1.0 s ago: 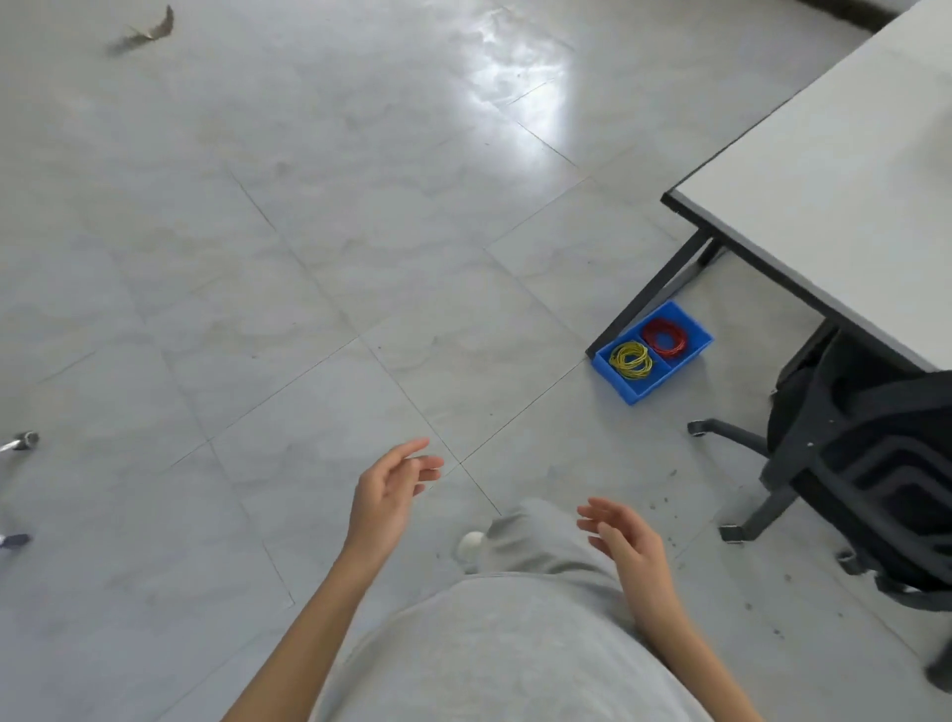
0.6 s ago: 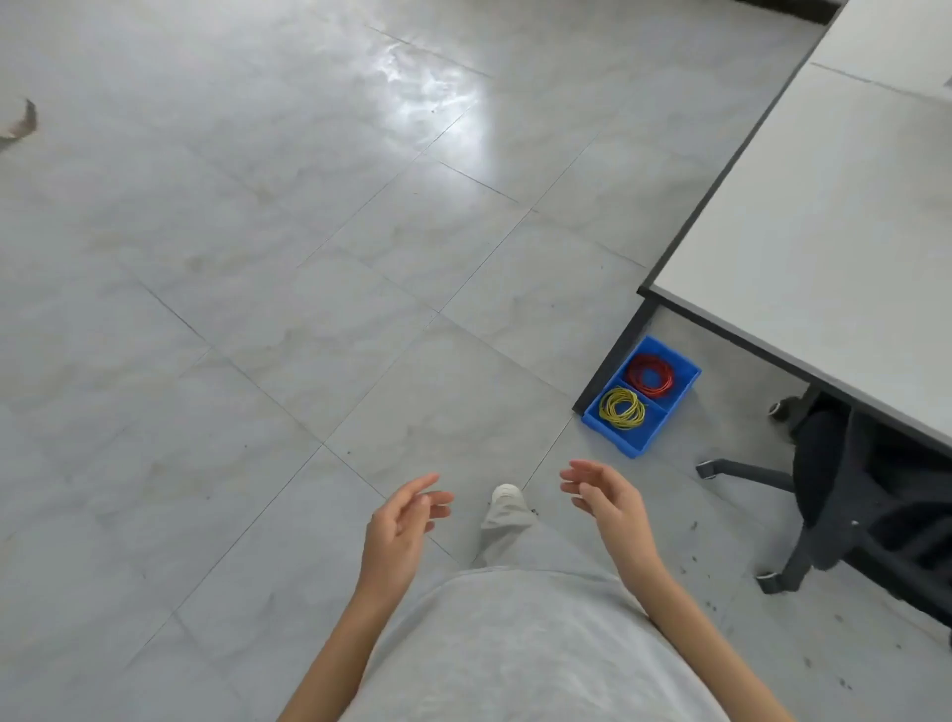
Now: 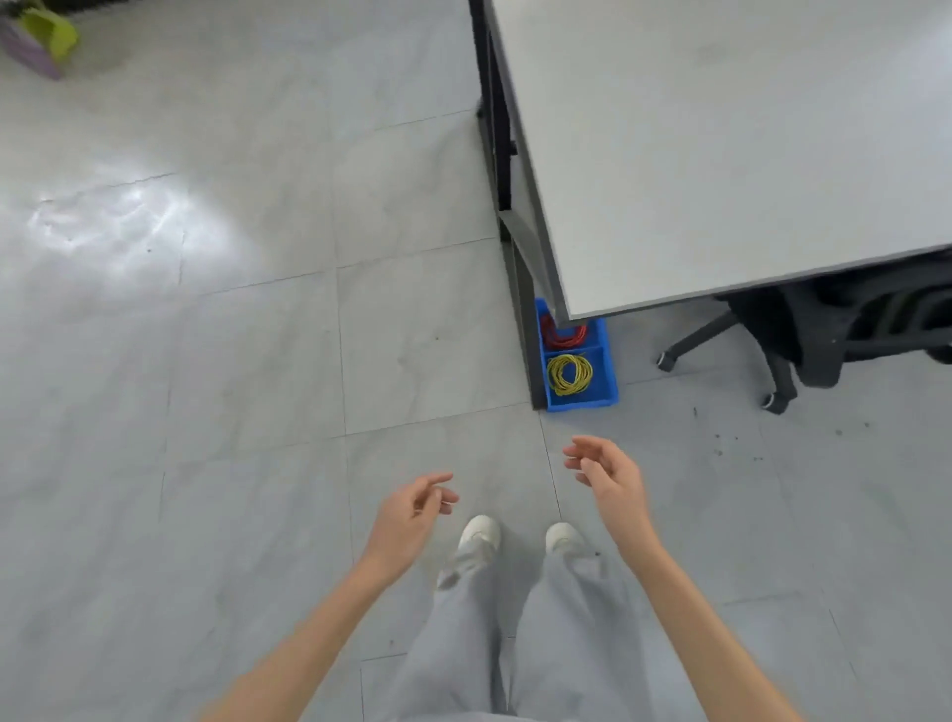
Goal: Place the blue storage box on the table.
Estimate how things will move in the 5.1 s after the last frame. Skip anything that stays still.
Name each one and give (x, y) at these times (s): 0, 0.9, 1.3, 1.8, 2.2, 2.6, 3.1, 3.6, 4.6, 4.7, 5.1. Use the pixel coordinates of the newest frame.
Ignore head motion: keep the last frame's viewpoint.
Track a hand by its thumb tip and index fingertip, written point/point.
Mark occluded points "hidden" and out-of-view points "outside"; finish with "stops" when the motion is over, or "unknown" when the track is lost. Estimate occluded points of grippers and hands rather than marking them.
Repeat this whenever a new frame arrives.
blue storage box with cables: (576, 357) (577, 362) (571, 353) (593, 397) (612, 431) (622, 436) (630, 449) (615, 475) (713, 605) (747, 629) (948, 607)
left hand: (433, 491)/(453, 480) (566, 421)/(572, 423) (562, 417)/(562, 403) (602, 467)/(606, 467) (627, 498)/(641, 497) (600, 434)/(611, 434) (578, 417)/(573, 431) (574, 425)/(564, 437) (685, 491)/(657, 501) (711, 498)/(680, 512) (881, 425)/(815, 467)
right hand: (587, 466)/(570, 444) (610, 448)/(605, 442) (614, 457)/(610, 452) (634, 476)/(633, 471) (651, 493)/(655, 495) (671, 489)/(668, 493) (698, 479)/(695, 493) (690, 505)/(679, 521) outside outside outside

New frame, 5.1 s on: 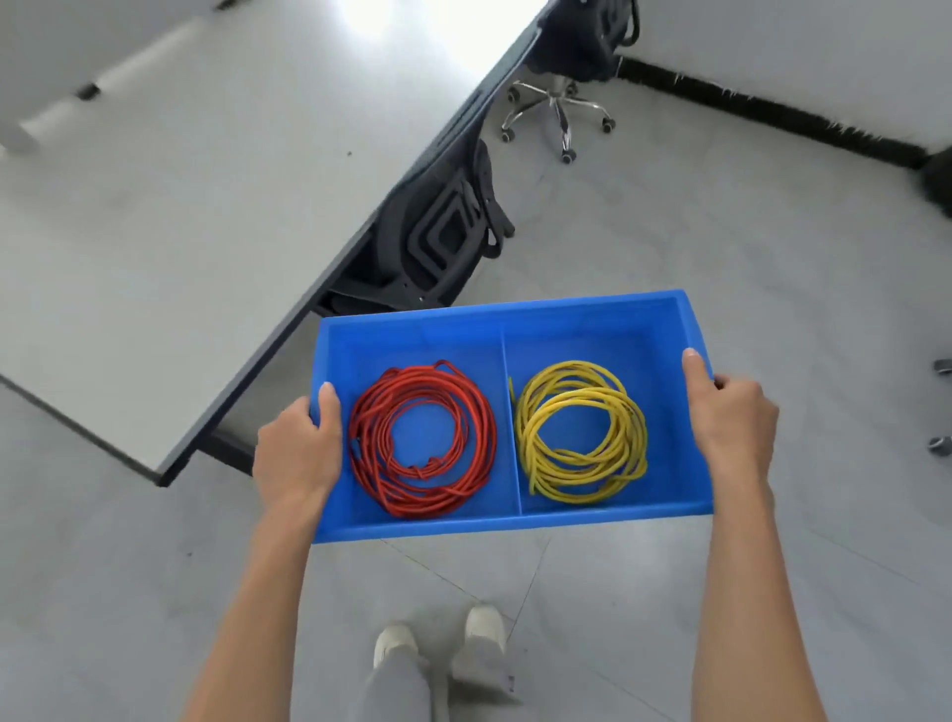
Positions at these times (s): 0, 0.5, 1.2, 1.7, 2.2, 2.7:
blue storage box with cables: (510, 415) (227, 244) (71, 140) (31, 141) (22, 148) (21, 149)
left hand: (322, 381)/(321, 437) outside/(11, 320) outside outside outside outside
right hand: (693, 349)/(699, 411) (380, 126)/(408, 184) (148, 42)/(183, 60) (100, 57)/(136, 76) (91, 72)/(118, 84) (93, 72)/(120, 85)

